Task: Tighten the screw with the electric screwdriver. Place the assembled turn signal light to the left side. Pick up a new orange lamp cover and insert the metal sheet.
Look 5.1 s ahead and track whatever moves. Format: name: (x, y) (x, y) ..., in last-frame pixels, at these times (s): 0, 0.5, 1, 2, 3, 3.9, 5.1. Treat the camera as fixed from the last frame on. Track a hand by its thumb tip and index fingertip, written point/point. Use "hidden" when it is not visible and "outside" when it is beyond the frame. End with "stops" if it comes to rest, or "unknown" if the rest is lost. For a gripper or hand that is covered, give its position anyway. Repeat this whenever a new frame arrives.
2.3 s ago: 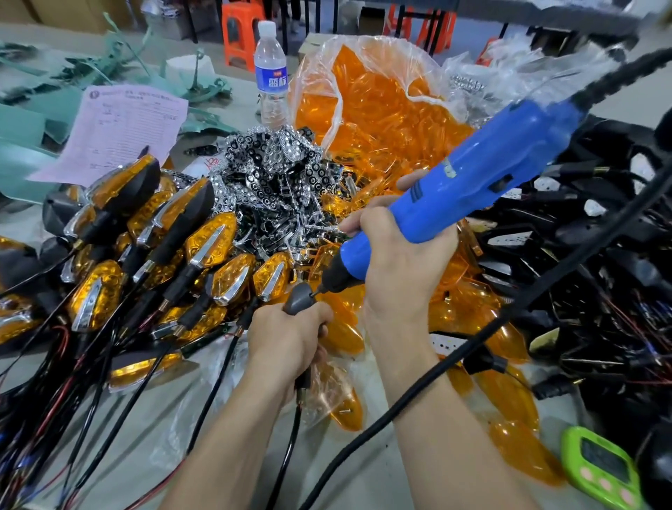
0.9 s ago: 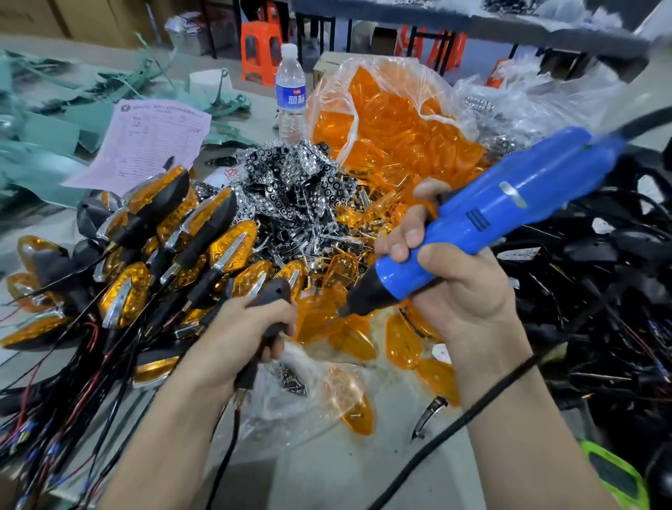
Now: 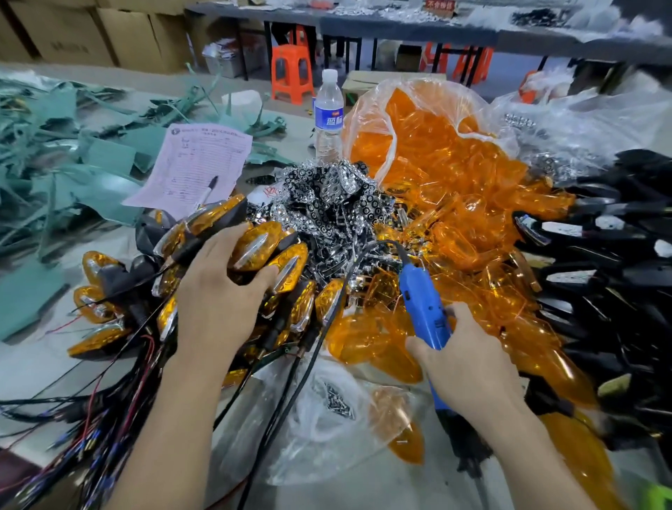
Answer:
blue electric screwdriver: (435, 339) (447, 344) (459, 364) stops
orange lamp cover: hidden hidden hidden (444, 262) (378, 268) (389, 276) (427, 277)
pointed chrome strip: hidden hidden hidden hidden hidden (450, 232) (442, 283)
left hand: (273, 268)/(245, 226) (314, 290)/(310, 243) (366, 246)/(387, 230) (451, 280)/(470, 243) (375, 274)/(383, 242) (377, 243)/(400, 252) (413, 262)/(435, 275)
right hand: (404, 333)/(440, 316) (424, 344)/(446, 344) (445, 278)/(427, 256) (445, 267)/(446, 252) (404, 231)/(381, 217) (461, 219)/(449, 213) (454, 305)/(442, 304)

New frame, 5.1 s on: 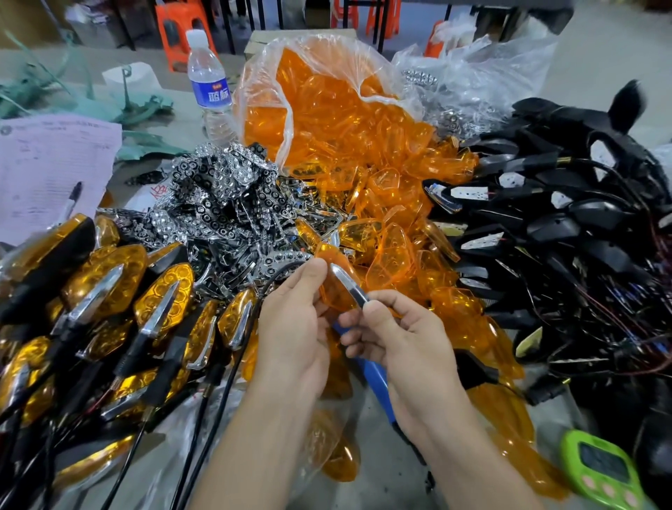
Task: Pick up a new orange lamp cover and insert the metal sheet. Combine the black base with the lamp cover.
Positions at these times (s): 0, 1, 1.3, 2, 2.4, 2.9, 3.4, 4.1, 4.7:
orange lamp cover: (334, 279) (353, 274) (347, 271) (347, 261) (347, 302) (347, 405) stops
pointed chrome strip: (349, 284) (370, 280) (371, 290) (363, 283) (350, 321) (354, 371) (356, 414) hidden hidden
left hand: (320, 260)/(346, 271) (326, 259)/(365, 266) (363, 269)/(357, 262) (344, 262)/(345, 244) (340, 295)/(336, 266) (314, 341)/(327, 326) (343, 359)/(362, 349) (423, 346)/(448, 345) (430, 318)/(452, 317)
right hand: (367, 303)/(354, 305) (382, 304)/(369, 305) (378, 303)/(369, 305) (364, 297)/(357, 286) (351, 340)/(362, 345) (383, 429)/(374, 424) (470, 378)/(464, 323) (541, 356)/(524, 347) (514, 264)/(523, 205)

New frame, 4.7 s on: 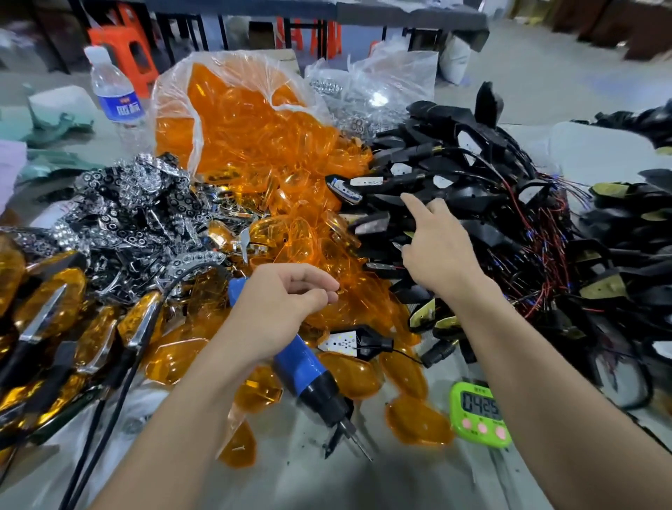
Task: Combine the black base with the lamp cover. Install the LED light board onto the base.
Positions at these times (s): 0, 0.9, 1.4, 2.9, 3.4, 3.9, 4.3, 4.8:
black lamp base with wire: (420, 205) (289, 232) (229, 252) (209, 271) (248, 306) (237, 312) (183, 299) (162, 301)
left hand: (322, 294)/(337, 290) (286, 242)/(292, 216) (233, 252)/(233, 228) (208, 247)/(224, 242) (246, 288)/(263, 268) (236, 302)/(250, 275) (183, 291)/(187, 264) (157, 298)/(162, 269)
right hand: (407, 243)/(408, 191) (326, 247)/(303, 250) (270, 294)/(268, 259) (269, 316)/(263, 301) (253, 285)/(244, 270) (242, 288)/(224, 277) (199, 236)/(185, 235) (189, 246)/(172, 249)

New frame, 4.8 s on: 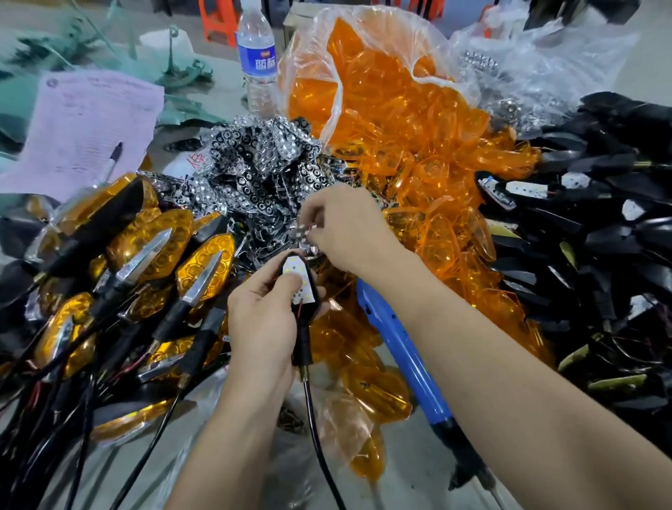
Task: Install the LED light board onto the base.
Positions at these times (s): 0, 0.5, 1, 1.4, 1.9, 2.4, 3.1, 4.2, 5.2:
black lamp base with wire: (298, 284) (366, 297) (367, 295) (370, 303) (383, 319) (391, 332) (389, 315) (417, 318) (405, 316)
chrome LED reflector board: (304, 238) (422, 287) (398, 325) (450, 293) (399, 318) (389, 318) (390, 308) (417, 314) (406, 310)
left hand: (292, 279)/(304, 251) (365, 289)/(385, 269) (367, 294)/(380, 275) (368, 297)/(379, 279) (380, 291)/(389, 284) (374, 287)/(395, 288) (393, 296)/(391, 271) (399, 267)/(435, 285) (393, 265)/(427, 287)
right hand: (320, 227)/(307, 228) (426, 293)/(443, 278) (405, 328)/(412, 312) (441, 308)/(454, 310) (401, 325)/(407, 321) (398, 313)/(412, 332) (390, 310)/(395, 278) (409, 315)/(412, 285) (398, 305)/(398, 276)

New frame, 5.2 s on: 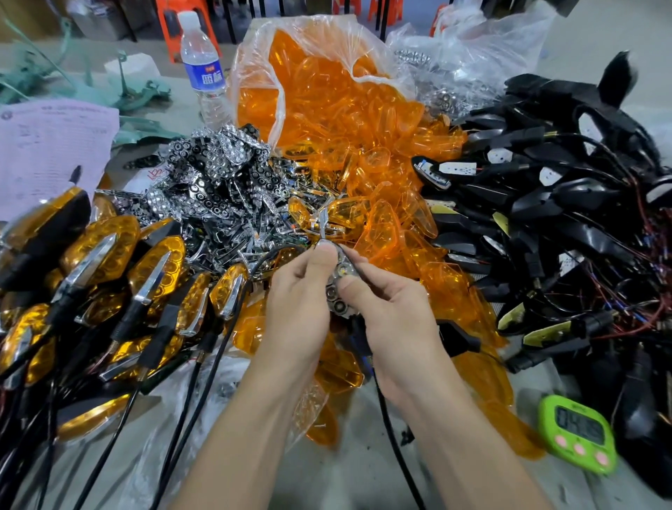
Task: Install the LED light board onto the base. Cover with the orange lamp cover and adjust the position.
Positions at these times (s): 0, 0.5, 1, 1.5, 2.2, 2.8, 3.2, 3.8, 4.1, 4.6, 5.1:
orange lamp cover: (338, 368) (338, 368) (338, 368) (338, 368) (338, 368) (338, 368) (326, 363) (338, 317) (334, 312) (325, 294) (335, 298)
pointed chrome strip: hidden hidden hidden hidden hidden hidden hidden (341, 324) (342, 319) (336, 297) (352, 307)
black lamp base with wire: (341, 289) (342, 287) (333, 292) (313, 291) (315, 304) (305, 307) (279, 308) (313, 319) (315, 315) (316, 306) (320, 305)
chrome LED reflector board: (339, 282) (340, 277) (331, 281) (308, 278) (312, 293) (303, 296) (277, 297) (308, 300) (311, 294) (309, 287) hidden
black lamp base with wire: (452, 338) (452, 338) (452, 338) (452, 338) (444, 350) stops
left hand: (325, 244)/(360, 261) (329, 258)/(363, 260) (321, 271)/(350, 272) (299, 265)/(319, 265) (305, 279)/(324, 273) (298, 283)/(313, 276) (273, 283)/(288, 278) (313, 283)/(330, 286) (316, 283)/(333, 276) (300, 272)/(337, 278) (314, 285)/(324, 270)
right hand: (336, 280)/(330, 252) (328, 291)/(325, 267) (327, 308)/(314, 282) (454, 311)/(432, 302) (447, 321)/(452, 289) (438, 393)/(414, 345) (341, 392)/(319, 374) (361, 326)/(346, 285) (320, 334)/(334, 288) (327, 313)/(342, 252) (324, 330)/(343, 261)

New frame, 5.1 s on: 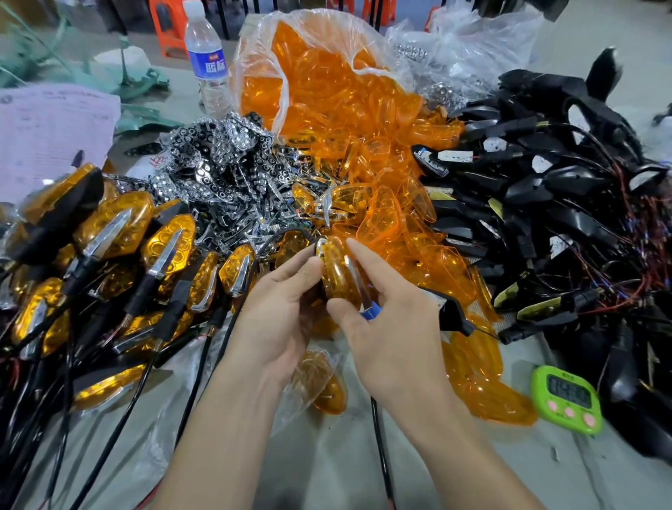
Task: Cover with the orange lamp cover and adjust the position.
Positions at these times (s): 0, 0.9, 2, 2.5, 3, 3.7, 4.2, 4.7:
orange lamp cover: (341, 273) (347, 277) (342, 266) (341, 250) (348, 260) (380, 236) (378, 258) (381, 259)
pointed chrome strip: (358, 281) (367, 289) (342, 276) (331, 255) (339, 260) (388, 243) (386, 269) (383, 274)
black lamp base with wire: (328, 279) (328, 280) (348, 271) (355, 244) (361, 254) (364, 240) (364, 256) (363, 257)
left hand: (322, 260)/(330, 247) (331, 281)/(338, 251) (335, 247)/(348, 241) (322, 213)/(355, 221) (336, 220)/(362, 238) (381, 257)/(394, 240) (384, 265)/(375, 231) (377, 260)/(380, 242)
right hand: (332, 302)/(350, 236) (337, 308)/(344, 246) (336, 275)/(335, 256) (334, 246)/(330, 247) (334, 268)/(338, 267) (381, 250)/(361, 231) (382, 261)/(369, 233) (378, 265)/(369, 241)

